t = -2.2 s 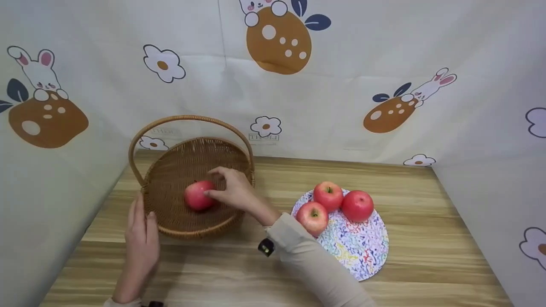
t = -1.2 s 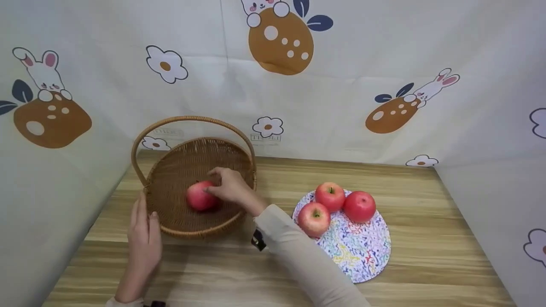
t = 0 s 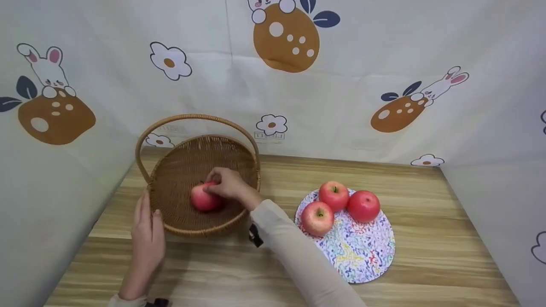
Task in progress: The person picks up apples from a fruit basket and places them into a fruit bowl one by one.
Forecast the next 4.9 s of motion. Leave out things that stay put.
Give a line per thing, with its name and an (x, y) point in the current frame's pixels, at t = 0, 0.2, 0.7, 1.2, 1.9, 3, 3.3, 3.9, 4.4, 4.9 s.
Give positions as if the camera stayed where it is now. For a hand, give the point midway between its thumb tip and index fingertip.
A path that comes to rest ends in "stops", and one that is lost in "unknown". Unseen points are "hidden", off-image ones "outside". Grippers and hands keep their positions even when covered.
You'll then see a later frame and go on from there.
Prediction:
right hand: (203, 188) (203, 192) (201, 196) (198, 199) (199, 200) (197, 197) stops

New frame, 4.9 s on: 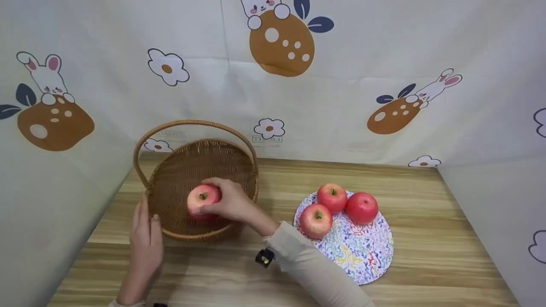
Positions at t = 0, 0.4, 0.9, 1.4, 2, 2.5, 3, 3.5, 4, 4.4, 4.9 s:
red apple: (205, 203) (204, 203) (207, 203) (210, 205) (214, 208) (219, 209) (225, 210) (232, 212) (241, 211) (246, 211) (252, 212)
right hand: (196, 200) (196, 200) (197, 202) (200, 204) (204, 206) (210, 208) (215, 209) (220, 210) (231, 209) (237, 209) (243, 211)

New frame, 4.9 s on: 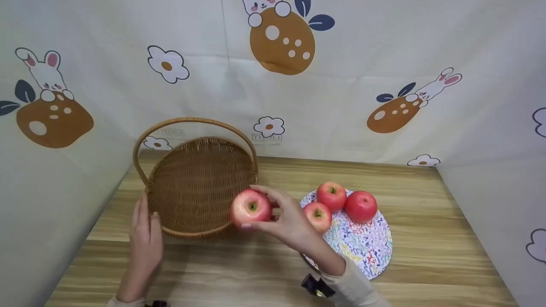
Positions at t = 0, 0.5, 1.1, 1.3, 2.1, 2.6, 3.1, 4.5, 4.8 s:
red apple: (252, 210) (258, 211) (265, 213) (268, 213) (281, 212) (289, 212) (295, 212) (315, 214) (319, 215)
right hand: (243, 209) (250, 209) (257, 211) (261, 211) (275, 210) (284, 210) (290, 210) (309, 211) (315, 211)

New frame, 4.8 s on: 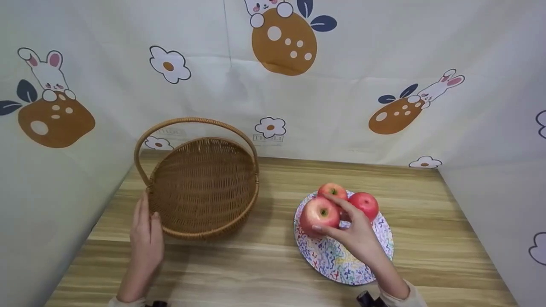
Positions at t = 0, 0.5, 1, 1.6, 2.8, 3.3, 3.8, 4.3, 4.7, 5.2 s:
red apple: (320, 217) (329, 217) (336, 218) (345, 218) (350, 223) (350, 226) (349, 230) stops
right hand: (316, 213) (325, 214) (334, 216) (341, 216) (348, 220) (347, 222) (347, 226) (348, 229) stops

